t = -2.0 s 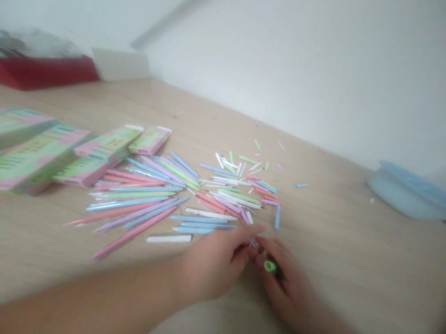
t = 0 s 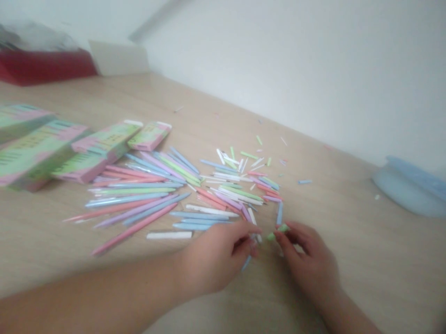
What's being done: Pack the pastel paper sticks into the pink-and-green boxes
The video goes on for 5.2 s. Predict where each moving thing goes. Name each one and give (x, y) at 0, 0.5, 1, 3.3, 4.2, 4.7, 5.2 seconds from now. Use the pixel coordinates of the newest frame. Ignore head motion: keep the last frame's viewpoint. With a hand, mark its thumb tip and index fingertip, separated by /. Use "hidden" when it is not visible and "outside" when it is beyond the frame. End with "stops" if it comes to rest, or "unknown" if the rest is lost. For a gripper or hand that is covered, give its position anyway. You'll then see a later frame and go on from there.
left hand: (253, 244)/(263, 239) (254, 243)/(266, 233) (253, 246)/(257, 250) (259, 263)/(280, 262) (260, 261)/(268, 253) unknown
right hand: (279, 234)/(283, 224) (285, 229)/(287, 223) (284, 235)/(292, 232) (253, 270)/(241, 253) (273, 160)/(276, 157) (258, 143)/(261, 142) (245, 161)/(244, 157)

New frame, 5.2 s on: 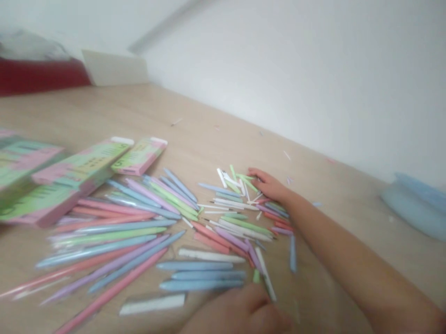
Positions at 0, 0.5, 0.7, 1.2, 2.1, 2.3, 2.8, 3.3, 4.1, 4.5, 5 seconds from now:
bunch of loose pastel sticks: (240, 217) (240, 222) (239, 224) (238, 223) (236, 232) (236, 234) (238, 235) (240, 230) (244, 224) (239, 224) (239, 222)
right hand: (248, 180)/(246, 175) (251, 207)/(242, 200) (245, 221)/(240, 201) (255, 211)/(241, 197) (217, 210)/(218, 208) (219, 208)/(220, 208) (226, 197)/(221, 196) unknown

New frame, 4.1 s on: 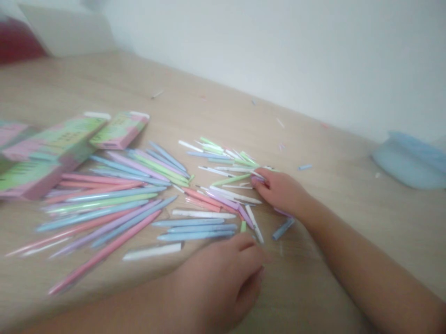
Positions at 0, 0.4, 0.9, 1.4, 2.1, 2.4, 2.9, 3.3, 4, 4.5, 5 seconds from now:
bunch of loose pastel sticks: (233, 186) (229, 186) (232, 186) (227, 187) (226, 188) (228, 188) (237, 192) (230, 189) (246, 167) (252, 169) (251, 171)
left hand: (259, 273)/(267, 272) (259, 274)/(268, 272) (259, 279)/(268, 274) (261, 280)/(269, 274) (260, 280)/(264, 275) (261, 282)/(266, 276) (262, 281)/(266, 277) (261, 286)/(263, 282) stops
right hand: (254, 180)/(252, 178) (241, 186)/(236, 183) (261, 173)/(263, 175) (240, 176)/(237, 178) (217, 159)/(216, 161) (231, 161)/(233, 167) (254, 173)/(245, 168) (232, 198)/(231, 179) (244, 174)/(244, 173) (213, 216)/(206, 193) (235, 198)/(231, 187)

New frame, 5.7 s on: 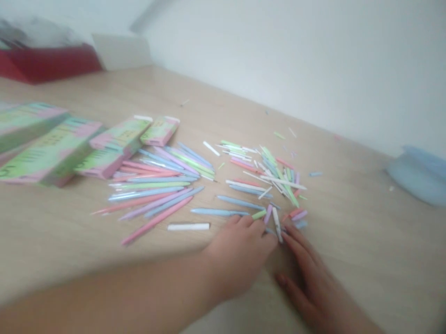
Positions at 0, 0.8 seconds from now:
short blue stick: (298, 225) (297, 235)
left hand: (265, 252)/(270, 245) outside/(325, 332)
right hand: (284, 273)/(282, 236) (235, 242)/(233, 211)

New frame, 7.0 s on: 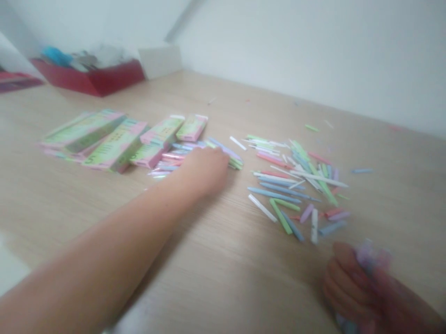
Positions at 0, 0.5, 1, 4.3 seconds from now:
bundle of wrapped pastel sticks: (364, 278) (365, 283) (364, 281) (388, 274)
pink-and-green box: (89, 131) (89, 131) (89, 131) (220, 165)
left hand: (222, 169)/(221, 165) (216, 162)/(215, 164) (219, 162)/(217, 163) (224, 175)/(230, 161)
right hand: (373, 251)/(361, 288) (381, 265)/(359, 289) (380, 265)/(358, 289) (342, 262)/(345, 279)

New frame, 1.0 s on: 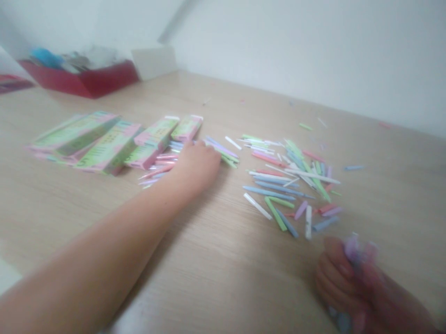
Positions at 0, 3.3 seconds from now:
bundle of wrapped pastel sticks: (354, 274) (376, 265)
pink-and-green box: (79, 134) (214, 165)
left hand: (214, 162)/(213, 163) (218, 175)/(224, 160)
right hand: (368, 258)/(349, 281) (333, 256)/(337, 272)

